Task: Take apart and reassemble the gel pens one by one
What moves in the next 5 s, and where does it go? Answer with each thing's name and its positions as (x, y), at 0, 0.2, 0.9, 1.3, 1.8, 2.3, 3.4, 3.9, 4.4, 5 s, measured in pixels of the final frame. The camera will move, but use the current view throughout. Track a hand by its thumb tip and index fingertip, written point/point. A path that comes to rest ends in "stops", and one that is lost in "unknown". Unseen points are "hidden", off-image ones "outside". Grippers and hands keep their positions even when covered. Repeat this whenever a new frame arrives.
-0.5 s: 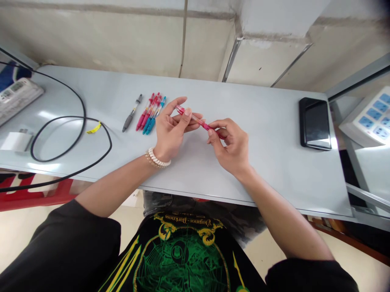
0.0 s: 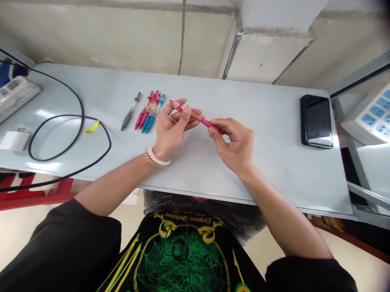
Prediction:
pink gel pen: (196, 116) (194, 115) (194, 117) (194, 120) (159, 117) hidden hidden hidden hidden hidden
left hand: (194, 104)/(188, 103) (192, 103)/(188, 107) (197, 107)/(190, 111) (197, 109)/(191, 111) (151, 75)/(163, 98) unknown
right hand: (209, 128)/(209, 122) (210, 128)/(209, 123) (209, 127)/(209, 131) (205, 126)/(206, 140) (207, 128)/(208, 128) (203, 136)/(202, 134) (195, 139)/(204, 126) (194, 137)/(196, 128) (192, 128)/(201, 115) (195, 133)/(196, 122)

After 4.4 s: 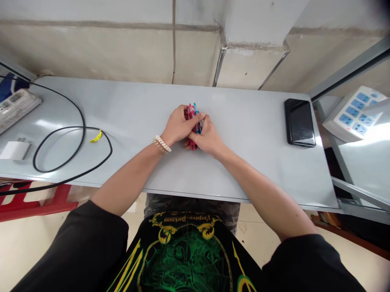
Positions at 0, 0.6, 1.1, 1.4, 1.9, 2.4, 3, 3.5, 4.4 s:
left hand: (203, 114)/(193, 114) (196, 113)/(190, 108) (196, 112)/(190, 108) (185, 109)/(187, 102) (195, 126)/(193, 109) (198, 128)/(198, 113) (196, 119)/(201, 108) (198, 120)/(203, 114) (199, 119)/(203, 114)
right hand: (185, 133)/(194, 121) (188, 137)/(190, 126) (199, 137)/(198, 138) (198, 137)/(198, 126) (194, 136)/(194, 122) (196, 153)/(194, 125) (186, 156)/(192, 115) (184, 154)/(188, 114) (182, 158)/(190, 112)

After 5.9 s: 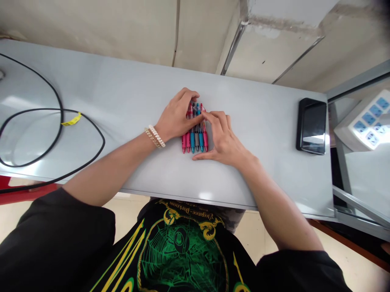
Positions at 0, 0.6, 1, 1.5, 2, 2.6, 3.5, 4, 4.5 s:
pink gel pen: (204, 128) (204, 128) (204, 127) (205, 127) (205, 127) (206, 128) (206, 123) (205, 120) (204, 119)
left hand: (206, 115)/(203, 99) (209, 115)/(201, 103) (209, 117)/(201, 104) (207, 115)/(200, 102) (200, 104)/(190, 97) (187, 99)/(161, 109) (183, 100)/(165, 108) stops
right hand: (192, 160)/(200, 111) (191, 157)/(199, 112) (191, 158)/(198, 113) (191, 159)/(198, 113) (190, 159)/(197, 114) (202, 160)/(204, 114) (186, 157)/(191, 120) (184, 153)/(190, 118) (185, 153)/(189, 117)

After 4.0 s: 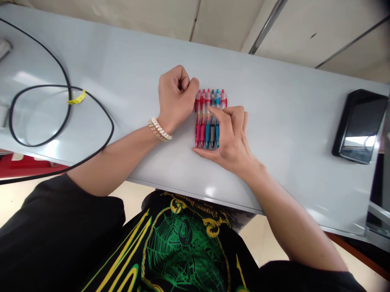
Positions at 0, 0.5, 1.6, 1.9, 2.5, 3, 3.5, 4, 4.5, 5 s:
pink gel pen: (224, 109) (224, 109) (225, 117) (225, 118) (223, 120) (224, 119) (223, 119) (236, 117) (252, 121) (230, 124)
left hand: (200, 81)/(180, 91) (202, 80)/(180, 90) (193, 82)/(185, 79) (201, 91)/(198, 84) (203, 97)/(198, 89) (210, 95)/(198, 91) (210, 96)/(199, 93) (205, 86)/(196, 87) (202, 74)/(189, 78) (246, 112)/(230, 104)
right hand: (195, 146)/(207, 107) (197, 146)/(206, 105) (208, 137)/(228, 101) (223, 122)/(240, 95) (224, 121)/(232, 98) (222, 123)/(229, 99) (220, 123)/(227, 102) (238, 117)/(232, 105) (251, 121)/(244, 113) (230, 126)/(240, 123)

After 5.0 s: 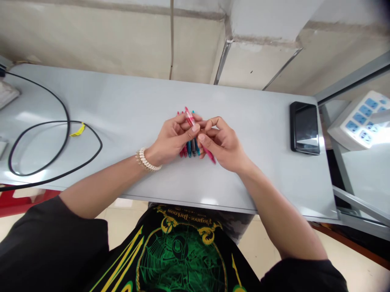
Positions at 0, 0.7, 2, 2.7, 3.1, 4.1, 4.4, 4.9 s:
pink gel pen: (199, 135) (189, 118) (193, 121) (192, 115) (195, 127) (185, 115) (185, 115) (188, 117)
left hand: (206, 126)/(200, 121) (190, 110)/(181, 111) (193, 113)/(186, 114) (179, 100)/(181, 108) (196, 116)/(191, 118) (186, 104)/(182, 111) stops
right hand: (198, 137)/(208, 134) (205, 125)/(200, 124) (198, 132)/(199, 118) (212, 127)/(198, 121) (204, 133)/(200, 124) (205, 133)/(202, 132) (206, 133)/(202, 132) (206, 132)/(212, 114)

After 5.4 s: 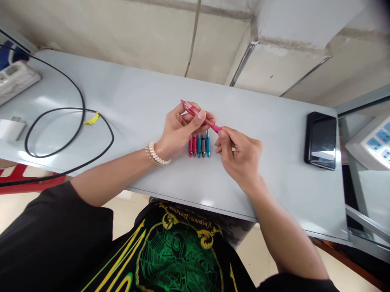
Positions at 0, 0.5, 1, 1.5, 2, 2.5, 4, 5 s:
pink gel pen: (204, 118) (185, 114) (182, 119) (231, 119) (222, 128) (224, 126) (214, 128) hidden
pink gel pen: (191, 139) (191, 139) (191, 139) (191, 139) (194, 134) (184, 137) (176, 133) (204, 162)
pink gel pen: (195, 138) (195, 138) (195, 138) (195, 138) (199, 135) (192, 135) (185, 136) (203, 146)
blue gel pen with pink top: (199, 137) (199, 137) (199, 137) (199, 137) (199, 137) (199, 137) (199, 137) (210, 140)
grey gel pen: (204, 137) (204, 137) (204, 137) (204, 137) (204, 137) (206, 135) (193, 134) (214, 138)
blue gel pen: (208, 136) (208, 136) (208, 136) (208, 136) (208, 136) (210, 134) (197, 134) (219, 136)
left hand: (210, 111)/(200, 114) (176, 69)/(193, 100) (170, 81)/(188, 106) (196, 112)/(189, 104) (195, 124)/(192, 113) (188, 131)/(190, 116) (176, 121)/(175, 122) (204, 149)/(206, 149)
right hand: (220, 131)/(213, 139) (221, 126)/(218, 125) (205, 140)/(210, 132) (229, 131)/(228, 126) (222, 138)/(224, 125) (209, 143)/(206, 136) (218, 140)/(212, 135) (222, 134)/(216, 130)

